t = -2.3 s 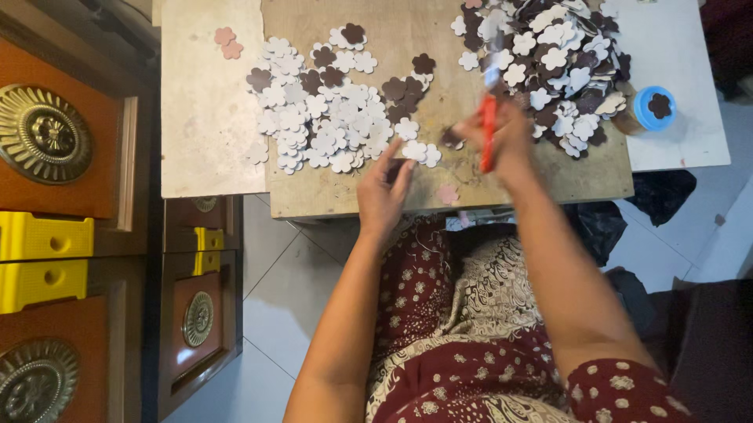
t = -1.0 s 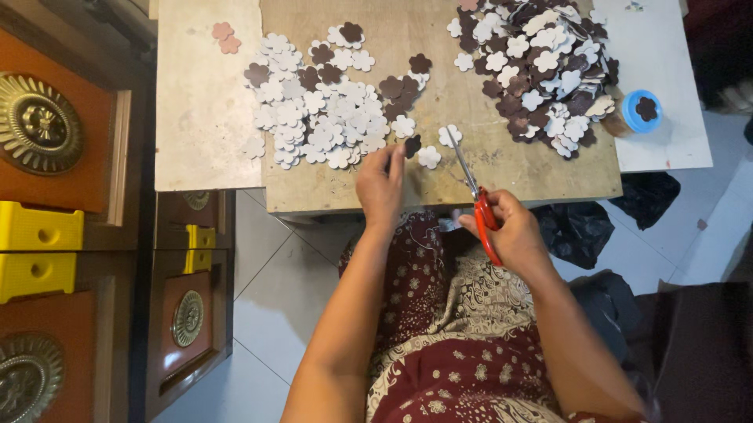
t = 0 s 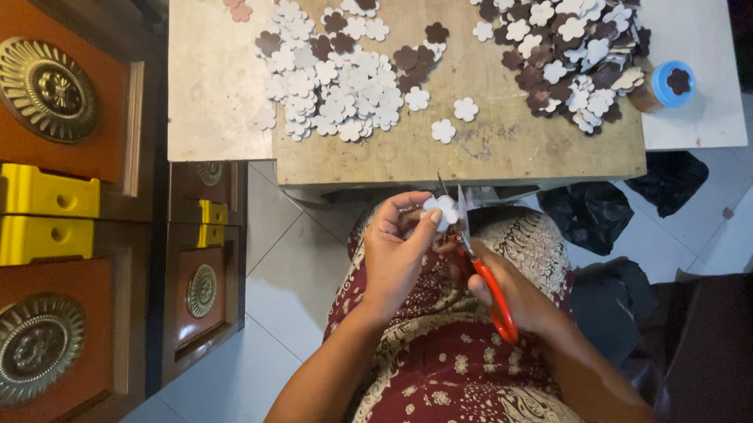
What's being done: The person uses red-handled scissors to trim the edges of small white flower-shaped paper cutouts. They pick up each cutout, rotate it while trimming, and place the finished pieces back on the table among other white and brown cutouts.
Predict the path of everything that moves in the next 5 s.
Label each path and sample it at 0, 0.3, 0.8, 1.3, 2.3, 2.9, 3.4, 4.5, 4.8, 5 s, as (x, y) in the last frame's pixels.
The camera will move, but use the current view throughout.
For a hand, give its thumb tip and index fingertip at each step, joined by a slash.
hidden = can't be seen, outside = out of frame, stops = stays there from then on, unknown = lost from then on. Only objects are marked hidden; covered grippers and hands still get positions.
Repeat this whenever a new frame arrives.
red-handled scissors: (474, 261) (475, 272) (480, 284) (484, 289) (461, 267) (445, 257) (445, 262) (439, 269) (443, 264) (445, 262)
white flower cutout with brown back: (440, 213) (440, 223) (449, 235) (452, 239) (414, 216) (404, 213) (398, 213) (390, 217) (401, 221) (409, 225)
left hand: (434, 213)/(427, 196) (435, 227)/(425, 213) (441, 236)/(429, 225) (445, 240)/(433, 229) (410, 220)/(402, 202) (412, 217)/(399, 200) (404, 222)/(387, 195) (384, 223)/(362, 192) (405, 229)/(391, 199) (414, 231)/(404, 208)
right hand: (477, 283)/(445, 252) (484, 295)/(447, 273) (486, 311)/(452, 279) (492, 319)/(458, 280) (467, 290)/(440, 268) (450, 282)/(413, 247) (455, 284)/(418, 254) (447, 290)/(443, 289) (449, 285)/(418, 261) (457, 281)/(417, 255)

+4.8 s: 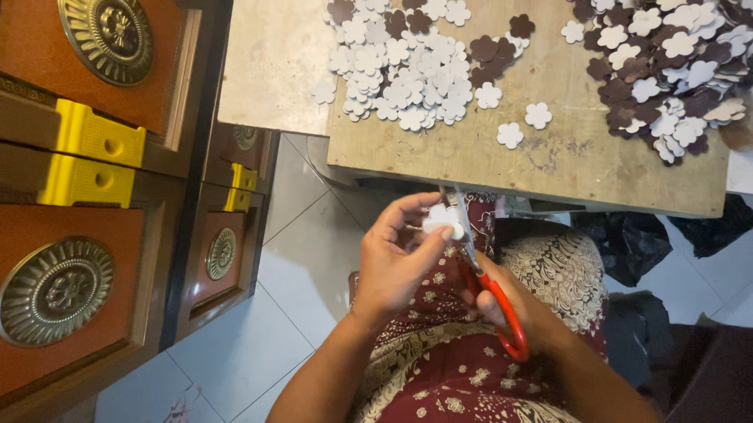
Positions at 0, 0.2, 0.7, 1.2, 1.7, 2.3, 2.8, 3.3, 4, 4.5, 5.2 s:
white flower cutout with brown back: (444, 222) (452, 228) (463, 235) (456, 234) (455, 237) (450, 240) (435, 241) (432, 223) (442, 229) stops
left hand: (446, 231)/(436, 197) (456, 236)/(448, 209) (460, 235)/(451, 225) (451, 232)/(445, 219) (455, 233)/(449, 223) (452, 237)/(443, 213) (442, 236)/(429, 213) (441, 226)/(424, 202) (451, 231)/(436, 210) stops
right hand: (487, 298)/(449, 264) (496, 296)/(448, 258) (502, 299)/(447, 257) (497, 299)/(453, 270) (494, 301)/(451, 253) (499, 305)/(452, 263) (496, 307)/(465, 296) (476, 295)/(448, 268) (486, 301)/(452, 247) (489, 301)/(452, 250) (492, 302)/(451, 255)

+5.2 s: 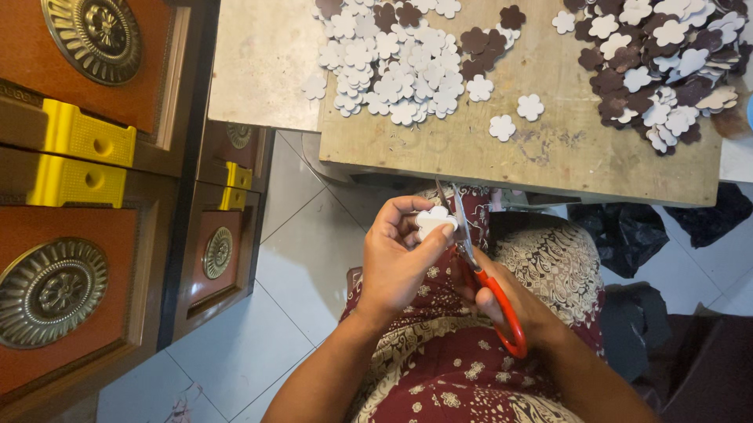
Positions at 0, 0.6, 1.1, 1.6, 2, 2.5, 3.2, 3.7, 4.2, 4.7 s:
white flower cutout with brown back: (435, 223) (431, 216) (437, 218) (431, 216) (431, 216) (431, 216) (451, 228) (465, 235) (457, 232) (458, 238)
left hand: (447, 228)/(431, 205) (438, 224)/(423, 197) (443, 226)/(428, 199) (437, 228)/(421, 197) (429, 225)/(413, 196) (422, 218)/(404, 190) (443, 226)/(445, 224) (461, 242)/(462, 244) (453, 236)/(453, 236) (460, 236)/(456, 235)
right hand: (486, 295)/(446, 249) (484, 298)/(448, 258) (488, 297)/(448, 247) (492, 299)/(451, 274) (488, 299)/(468, 292) (489, 302)/(472, 297) (499, 296)/(445, 269) (501, 298)/(455, 259) (499, 296)/(458, 276) (496, 302)/(452, 249)

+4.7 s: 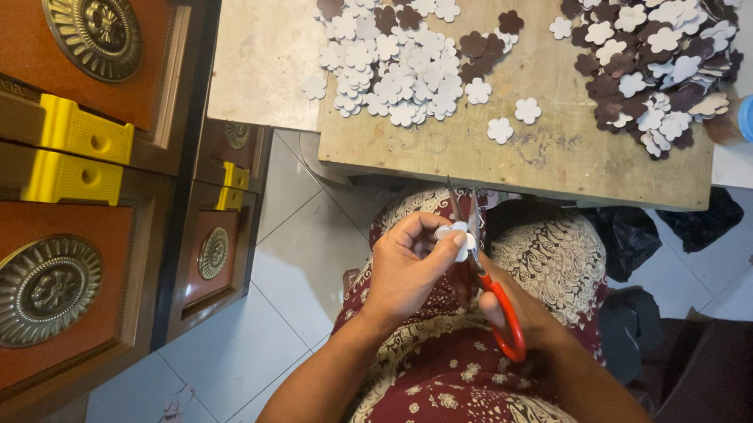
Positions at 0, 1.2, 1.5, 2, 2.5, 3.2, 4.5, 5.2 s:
white flower cutout with brown back: (455, 240) (435, 238) (426, 232) (426, 225) (438, 232) (429, 224) (455, 233) (457, 235)
left hand: (457, 237)/(454, 236) (438, 234)/(433, 217) (430, 228)/(426, 216) (435, 229)/(426, 211) (447, 236)/(437, 216) (433, 231)/(422, 206) (452, 239)/(441, 218) (456, 238)/(441, 225)
right hand: (493, 303)/(449, 251) (496, 298)/(462, 292) (492, 300)/(467, 297) (486, 300)/(457, 288) (488, 301)/(450, 249) (489, 302)/(464, 293) (497, 298)/(445, 271) (497, 296)/(447, 270)

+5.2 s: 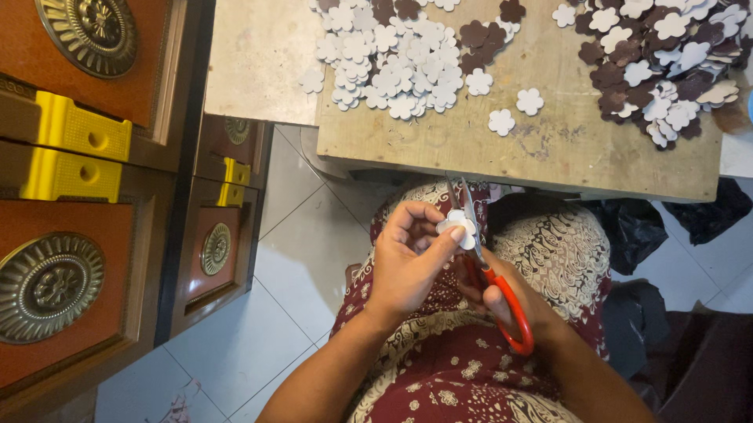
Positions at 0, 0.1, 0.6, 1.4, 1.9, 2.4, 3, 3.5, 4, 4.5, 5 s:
white flower cutout with brown back: (458, 229) (455, 228) (457, 237) (439, 238) (426, 232) (431, 223) stops
left hand: (457, 232)/(442, 220) (452, 229)/(439, 217) (457, 236)/(446, 219) (440, 232)/(429, 215) (428, 226)/(418, 209) (439, 225)/(425, 202) (440, 229)/(427, 205) (432, 228)/(418, 202) (431, 223)/(415, 197) (436, 230)/(419, 199) (426, 226)/(407, 193)
right hand: (498, 291)/(449, 264) (499, 290)/(453, 270) (498, 293)/(450, 268) (495, 298)/(461, 287) (487, 299)/(466, 291) (485, 293)/(449, 269) (489, 291)/(443, 257) (489, 295)/(462, 287) (480, 296)/(462, 287) (488, 298)/(451, 273) (487, 301)/(468, 292)

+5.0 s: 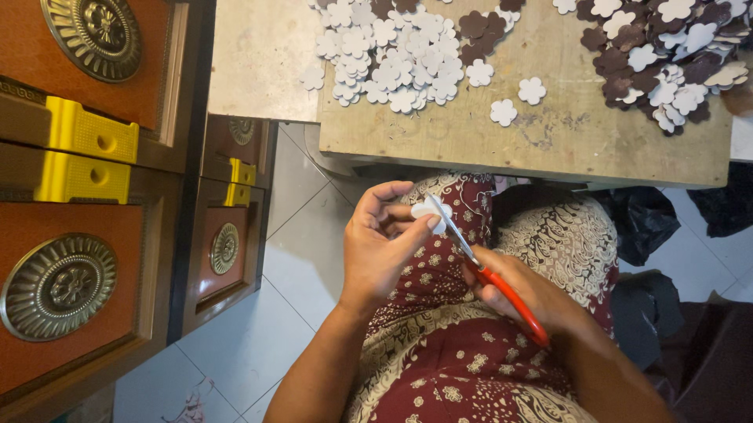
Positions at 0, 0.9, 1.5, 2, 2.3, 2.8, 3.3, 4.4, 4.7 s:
white flower cutout with brown back: (432, 215) (457, 223) (462, 224) (457, 221) (460, 228) (449, 227) stops
left hand: (430, 219)/(410, 188) (460, 230)/(451, 216) (464, 228)/(457, 230) (456, 223)/(454, 215) (463, 227)/(459, 218) (451, 228)/(447, 211) stops
right hand: (494, 293)/(474, 286) (499, 285)/(452, 254) (495, 288)/(457, 266) (491, 286)/(453, 253) (496, 288)/(456, 232) (497, 281)/(451, 256) (493, 292)/(458, 235) (494, 290)/(450, 242) (494, 286)/(449, 246)

